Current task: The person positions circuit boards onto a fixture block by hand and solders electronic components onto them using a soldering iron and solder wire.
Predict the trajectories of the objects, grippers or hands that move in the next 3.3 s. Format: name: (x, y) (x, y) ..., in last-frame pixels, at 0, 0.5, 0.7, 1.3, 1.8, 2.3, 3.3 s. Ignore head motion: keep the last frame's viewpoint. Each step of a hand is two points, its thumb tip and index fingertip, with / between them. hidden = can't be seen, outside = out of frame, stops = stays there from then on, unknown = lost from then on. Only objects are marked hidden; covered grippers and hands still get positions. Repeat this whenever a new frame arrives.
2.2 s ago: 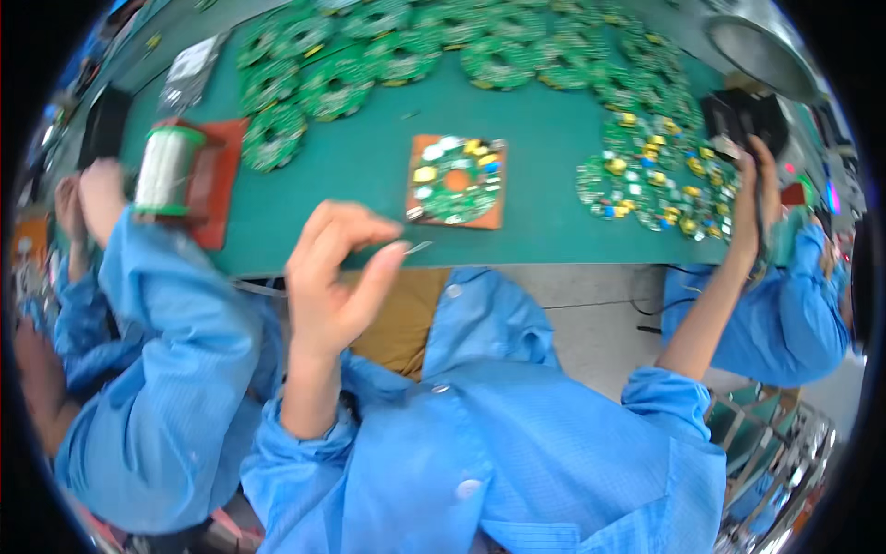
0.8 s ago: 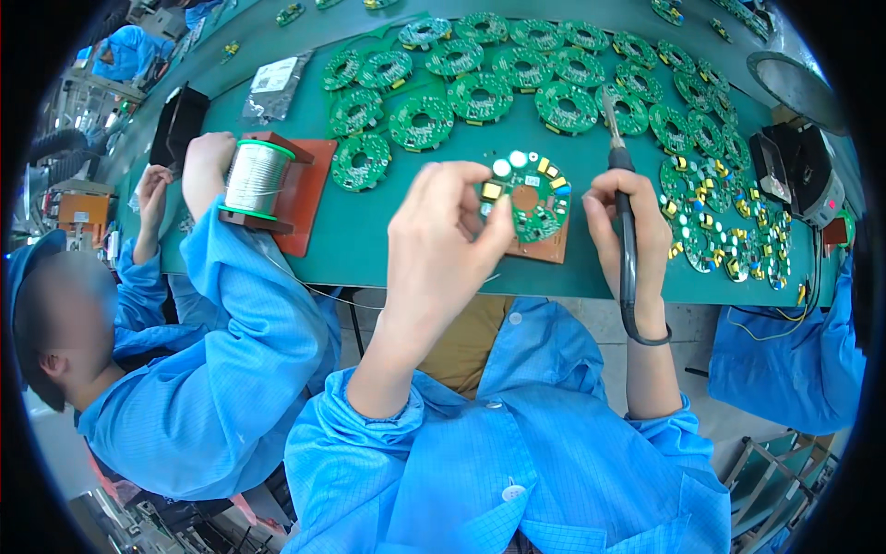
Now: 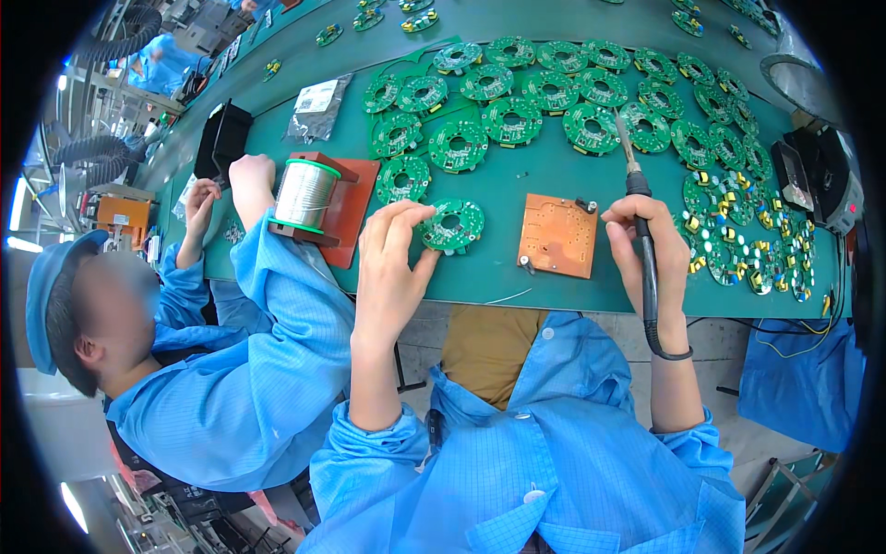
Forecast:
round green circuit board: (451, 226) (444, 228) (444, 228) (522, 254) (503, 244) stops
left hand: (430, 249)/(426, 215) (416, 256)/(397, 225) (453, 265)/(412, 219) (549, 300)/(453, 225) (537, 290)/(435, 223) (533, 284)/(447, 234) (532, 287)/(437, 221)

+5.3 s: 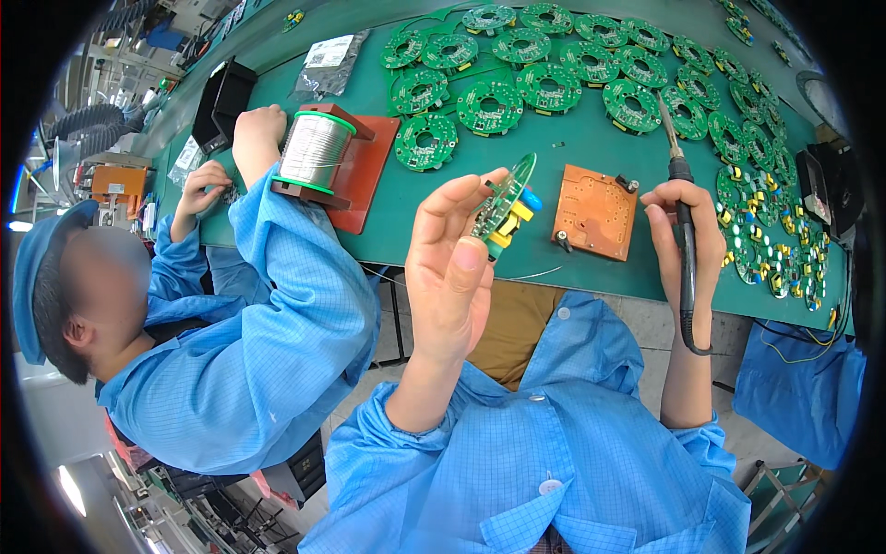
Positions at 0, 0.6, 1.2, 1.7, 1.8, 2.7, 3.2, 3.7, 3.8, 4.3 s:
soldering iron with black handle: (684, 208) (681, 207) (665, 208) (667, 201) stops
round green circuit board: (507, 208) (463, 177) (477, 174) stops
left hand: (463, 244)/(470, 174) (482, 209)/(464, 174) (488, 210)/(474, 176) (494, 205)/(477, 179) unknown
right hand: (656, 206)/(662, 188) (655, 209)/(661, 191) (641, 209)/(644, 198) (640, 204)/(645, 195) (641, 204)/(646, 195) (646, 194)/(650, 186) stops

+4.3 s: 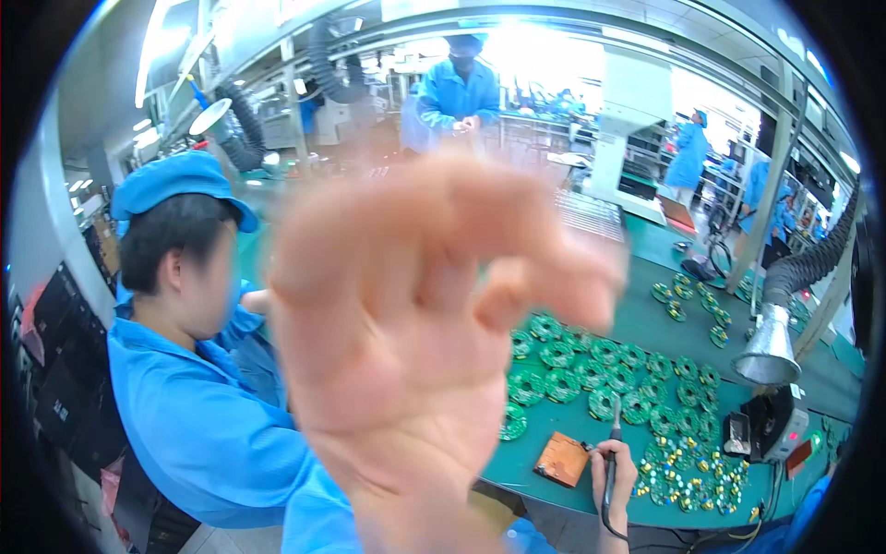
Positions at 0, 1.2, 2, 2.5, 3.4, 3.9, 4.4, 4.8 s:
soldering iron with black handle: (612, 457) (614, 461) (618, 447) (618, 447) (603, 459) (624, 477) stops
tiny dark electronic component: (554, 418) (554, 418) (554, 418) (554, 418) (554, 418) (554, 418) (553, 433) (553, 445)
left hand: (329, 426)/(350, 355) (313, 305)/(332, 310) unknown
right hand: (598, 455)/(602, 451) (602, 454)/(606, 449) (604, 453)/(607, 447) (603, 452)/(608, 444) (590, 458)/(597, 448) (607, 479)/(612, 473) stops

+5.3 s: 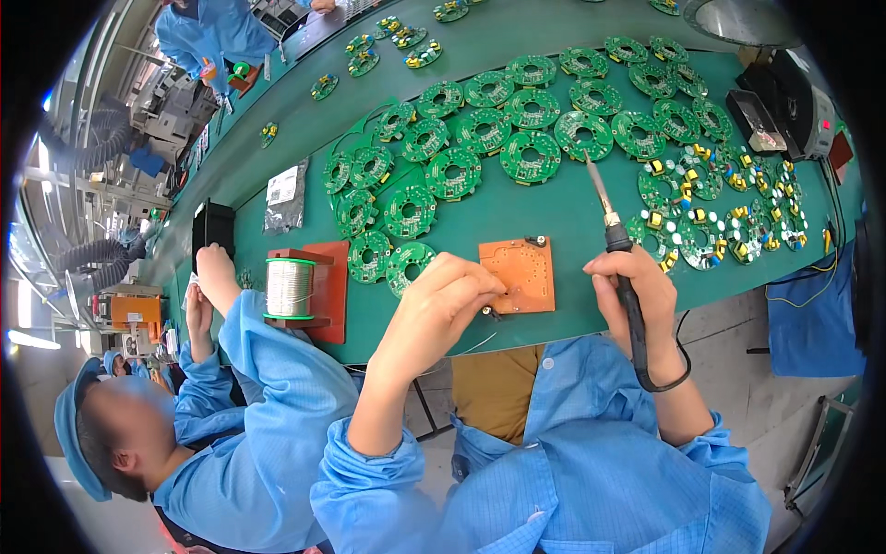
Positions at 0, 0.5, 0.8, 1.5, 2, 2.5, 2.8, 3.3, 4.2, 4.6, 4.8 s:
soldering iron with black handle: (623, 270) (620, 267) (620, 267) (618, 270) (615, 273) (614, 281) (599, 280) (575, 263) (606, 232) (577, 222) (578, 239)
round green circuit board: (324, 86) (324, 86) (324, 86) (324, 86) (324, 86) (324, 86) (324, 86) (335, 103) (496, 216) (507, 261) (510, 273)
left hand: (490, 296)/(497, 285) (487, 298)/(487, 287) (498, 311)/(506, 301) (495, 338)/(498, 292) (499, 333)/(494, 282) (399, 110)/(376, 105) (335, 114)/(316, 104) (331, 110)/(324, 107) (482, 242)/(459, 173) (502, 294)/(488, 239) (505, 305)/(492, 252)
right hand: (604, 272)/(601, 266) (600, 273)/(599, 267) (599, 273)/(602, 268) (596, 276)/(598, 270) (597, 280)/(598, 272) (594, 292)/(592, 284) (587, 322)/(575, 297) (573, 296)/(569, 276) (581, 250)/(579, 223) (544, 254)/(547, 213) (546, 279)/(547, 236)

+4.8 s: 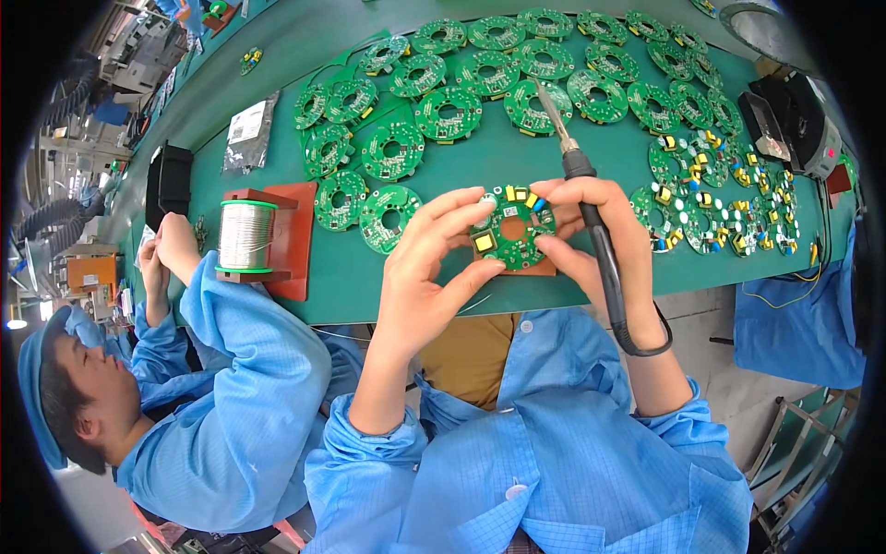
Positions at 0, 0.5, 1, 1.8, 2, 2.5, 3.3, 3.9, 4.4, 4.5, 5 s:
soldering iron with black handle: (587, 201) (581, 220) (591, 229) (543, 216) (546, 213) (572, 180) (561, 180) (562, 181) (579, 176) (613, 182) (634, 239)
left hand: (498, 264)/(491, 202) (486, 265)/(492, 226) (484, 252)/(504, 213) (491, 289)/(489, 268) (499, 280)/(492, 269) (529, 270)/(517, 222) (534, 259)/(514, 216) (544, 273)/(516, 212) (532, 275)/(510, 219) (499, 287)/(479, 244) (452, 304)/(451, 299)
right hand: (545, 240)/(555, 193) (540, 254)/(545, 217) (549, 259)/(557, 224) (529, 249)/(517, 214) (541, 256)/(525, 226) (546, 209)/(547, 183) (546, 199)/(548, 186) (551, 200)/(548, 185) (560, 184)/(560, 176) (589, 187)/(589, 178) (624, 267)/(618, 222)

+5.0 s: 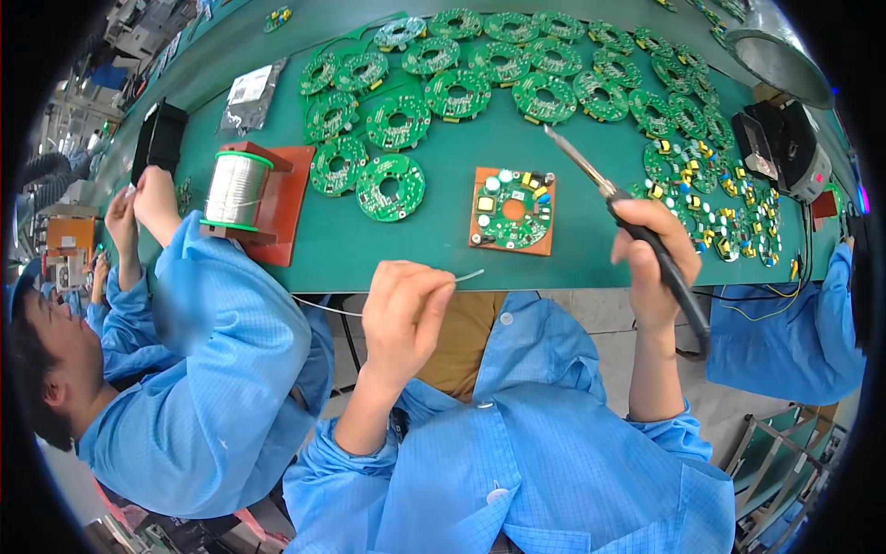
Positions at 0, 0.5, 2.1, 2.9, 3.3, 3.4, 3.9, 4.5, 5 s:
soldering iron with black handle: (631, 224) (618, 252) (613, 246) stops
strand of solder wire: (451, 281) (458, 241) (473, 240) (472, 238) (474, 239) (475, 238) (474, 239) (475, 239) (452, 250)
left hand: (443, 279)/(443, 273) (459, 245)/(457, 242) (469, 247)/(464, 250) (466, 247)/(462, 248) (465, 248)/(462, 249) (465, 248)/(462, 249) (464, 248)/(461, 246) (461, 246)/(460, 247) (444, 255)/(440, 254)
right hand: (621, 248)/(616, 208) (613, 246)/(599, 234) (598, 244)/(584, 235) (592, 244)/(577, 236) stops

